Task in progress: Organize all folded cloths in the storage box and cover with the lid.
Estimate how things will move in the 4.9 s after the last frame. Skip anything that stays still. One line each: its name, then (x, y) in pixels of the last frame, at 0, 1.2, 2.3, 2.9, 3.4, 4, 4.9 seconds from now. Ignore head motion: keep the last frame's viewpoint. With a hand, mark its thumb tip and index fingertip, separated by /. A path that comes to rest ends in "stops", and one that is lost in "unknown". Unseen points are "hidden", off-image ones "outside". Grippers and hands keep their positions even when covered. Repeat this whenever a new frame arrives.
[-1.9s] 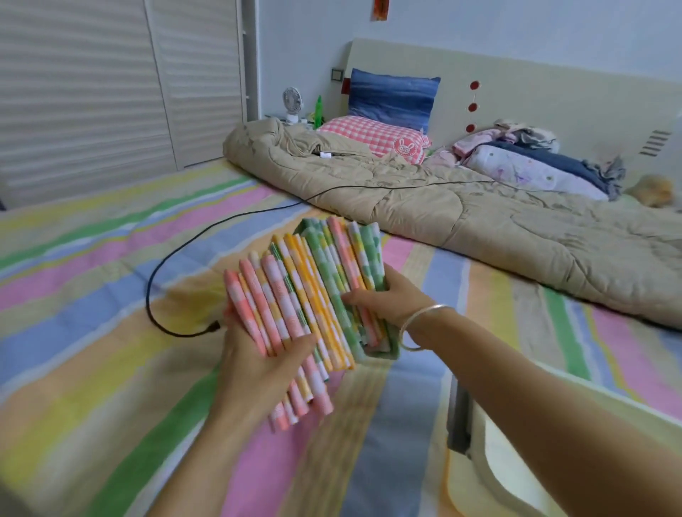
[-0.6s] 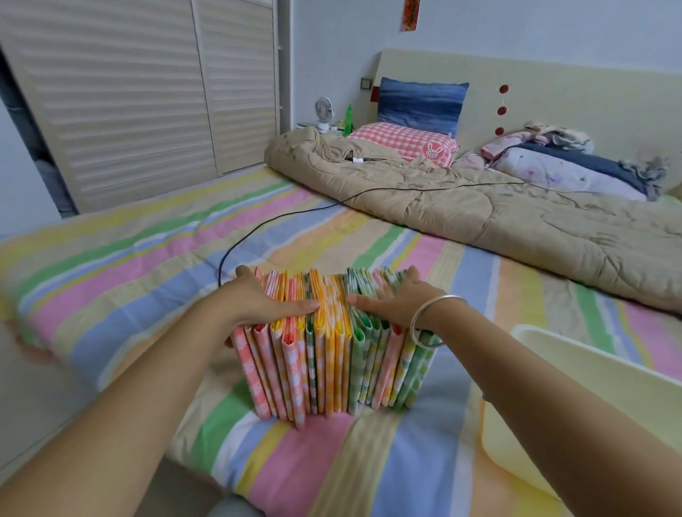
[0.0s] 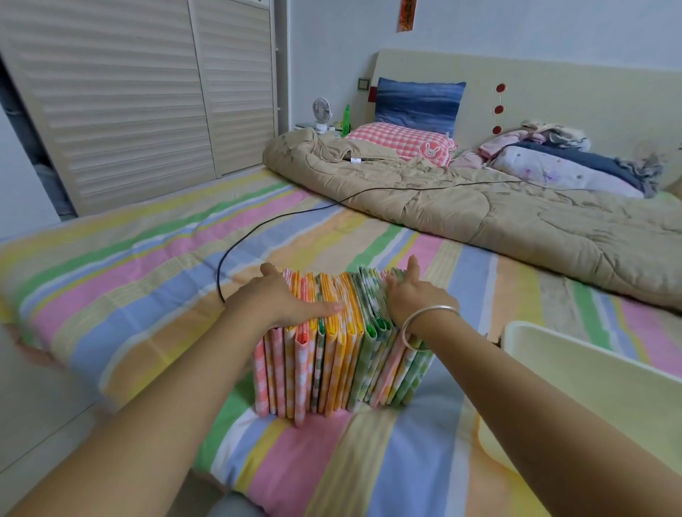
stack of folded colorful cloths: (336, 341) (336, 338) (352, 363) (377, 421) (374, 413) (363, 415) (349, 410)
left hand: (344, 302)/(262, 256) (309, 341)/(314, 279) (286, 369)/(305, 358) (327, 435)/(272, 333) (331, 430)/(272, 336) (339, 452)/(336, 441) (351, 371)/(398, 376)
right hand: (393, 272)/(417, 252) (375, 274)/(378, 260) (369, 371)/(451, 286) (407, 490)/(498, 374) (481, 371)/(457, 348) (363, 350)/(400, 355) (345, 377)/(382, 291)

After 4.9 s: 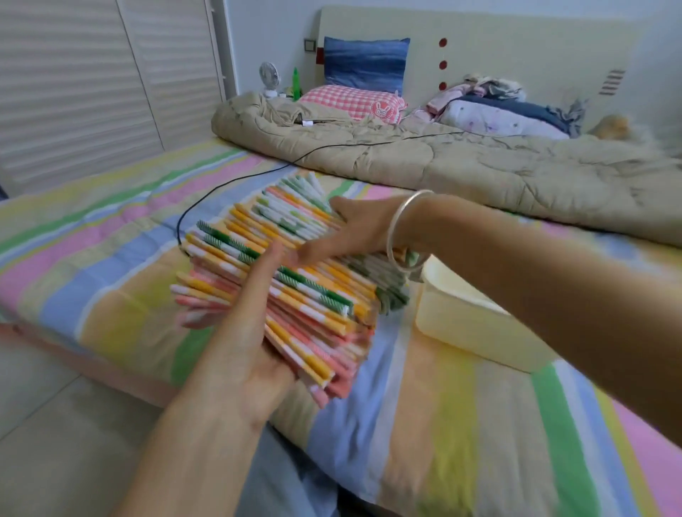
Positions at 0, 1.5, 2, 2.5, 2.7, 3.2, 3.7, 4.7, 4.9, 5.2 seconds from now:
stack of folded colorful cloths: (293, 282) (514, 358) hidden hidden hidden (514, 411) (515, 418) (516, 415) (511, 407) (506, 378)
cream plastic storage box: (501, 314) (501, 314) (501, 314) (509, 334) (512, 343) (521, 364) (519, 351) (522, 353) (517, 353) (512, 340)
right hand: (285, 253)/(320, 204) (515, 364)/(497, 282) unknown

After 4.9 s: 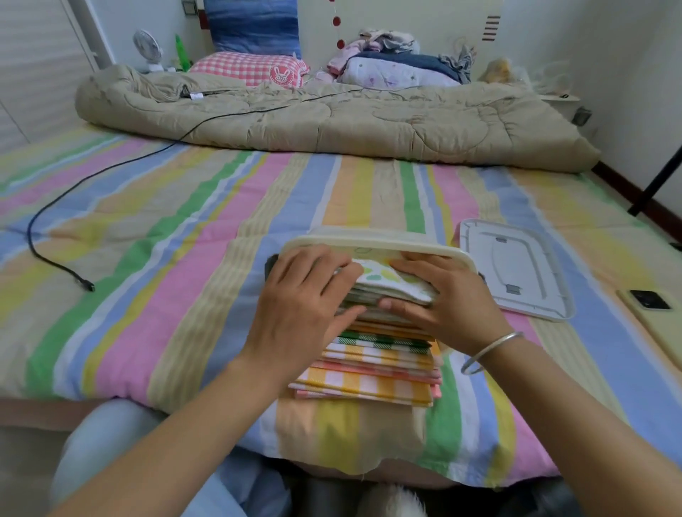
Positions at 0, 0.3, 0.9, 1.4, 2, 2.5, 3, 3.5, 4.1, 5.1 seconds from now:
stack of folded colorful cloths: (371, 333) (369, 308) (375, 232) (380, 232) (377, 230) (345, 219) (339, 218) (347, 222) (336, 226) (333, 231)
cream plastic storage box: (375, 282) (372, 273) (372, 252) (371, 262) (372, 255) (352, 255) stops
left hand: (357, 295)/(349, 266) (346, 250)/(347, 234) (356, 183)/(357, 156) (355, 186)/(359, 190) (275, 166)/(275, 164) (272, 137)/(296, 153) (377, 211)/(377, 171) (387, 225)/(385, 188) (390, 205)/(355, 188) (364, 201)/(346, 185)
right hand: (378, 301)/(389, 265) (399, 254)/(404, 233) (388, 178)/(383, 165) (385, 192)/(387, 193) (391, 188)/(387, 194) (388, 222)/(408, 239) (384, 223)/(381, 201) (387, 235)/(388, 212) (391, 210)/(395, 216) (374, 208)/(387, 207)

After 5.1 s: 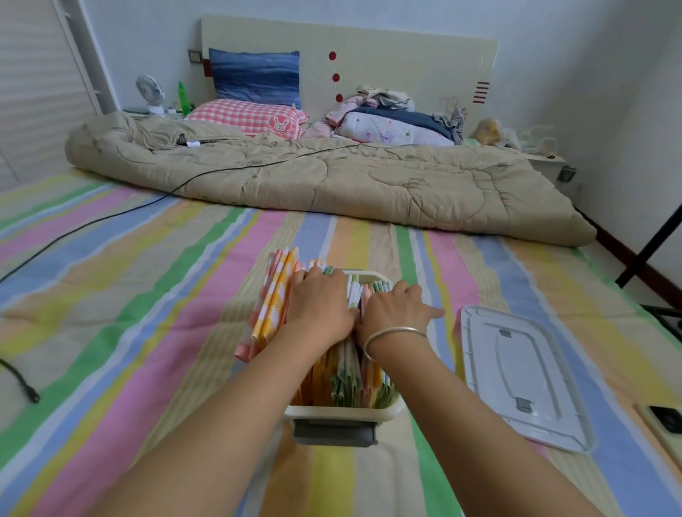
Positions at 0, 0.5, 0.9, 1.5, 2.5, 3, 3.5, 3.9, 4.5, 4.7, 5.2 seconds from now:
left hand: (361, 300)/(341, 278) (363, 297)/(342, 290) (351, 295)/(348, 260) (352, 303)/(362, 284) (353, 312)/(345, 295) (352, 298)/(335, 308) (346, 286)/(340, 286) (347, 289)/(350, 270) (352, 314)/(351, 316) (352, 309)/(355, 326) (323, 291)/(319, 260)
right hand: (371, 307)/(385, 302) (374, 309)/(391, 328) (361, 298)/(378, 266) (357, 308)/(371, 281) (371, 311)/(371, 279) (361, 308)/(361, 281) (350, 312)/(359, 277) (362, 312)/(363, 278) (366, 311)/(365, 282) (363, 311)/(368, 282) (323, 320)/(325, 288)

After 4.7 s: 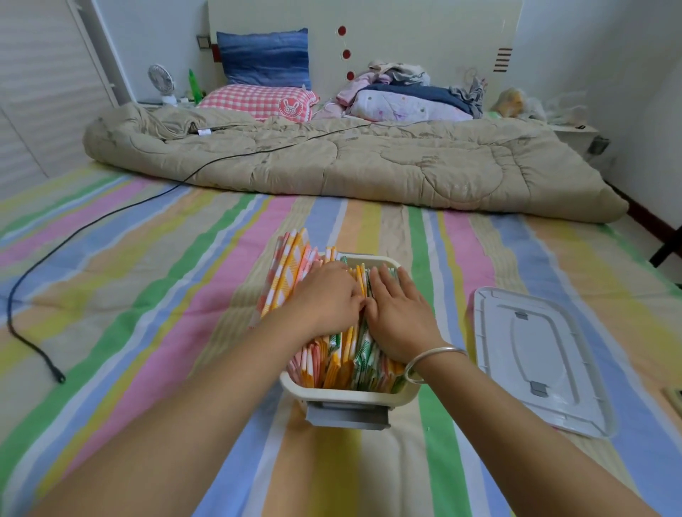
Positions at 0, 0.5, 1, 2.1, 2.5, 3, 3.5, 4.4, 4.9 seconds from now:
stack of folded colorful cloths: (332, 318) (326, 322) (329, 323) (328, 324) (319, 321) (326, 323) stops
left hand: (357, 292)/(360, 309) (328, 275)/(324, 244) (327, 289)/(307, 244) (333, 285)/(324, 246) (315, 275)/(314, 255) (327, 295)/(295, 264) (320, 286)/(307, 300) (308, 278)/(303, 297) (316, 275)/(309, 267)
right hand: (369, 294)/(375, 265) (328, 303)/(330, 272) (328, 302)/(360, 275) (335, 292)/(341, 313) (308, 287)/(350, 279) (318, 297)/(349, 289) (325, 295)/(352, 301) (318, 300)/(346, 307) (321, 301)/(345, 316)

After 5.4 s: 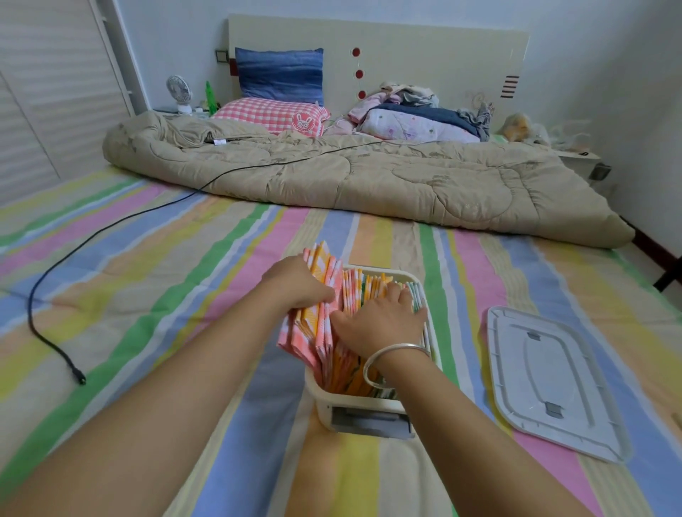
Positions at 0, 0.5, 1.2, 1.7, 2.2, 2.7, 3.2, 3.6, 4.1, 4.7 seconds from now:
stack of folded colorful cloths: (346, 325) (360, 324) (369, 327) (361, 326) (363, 330) (363, 331) (362, 327) (361, 336) (359, 340) (355, 335)
left hand: (332, 294)/(304, 281) (331, 289)/(316, 248) (348, 296)/(332, 245) (338, 297)/(320, 252) (386, 300)/(322, 247) (361, 303)/(320, 249) (371, 298)/(320, 251) (355, 300)/(326, 260) (359, 301)/(326, 267) (323, 294)/(308, 296)
right hand: (334, 307)/(377, 293) (354, 304)/(367, 330) (363, 304)/(379, 327) (367, 295)/(384, 341) (388, 296)/(390, 278) (376, 291)/(377, 283) (378, 286)/(375, 292) (360, 300)/(375, 266) (361, 296)/(372, 270) (324, 300)/(364, 308)

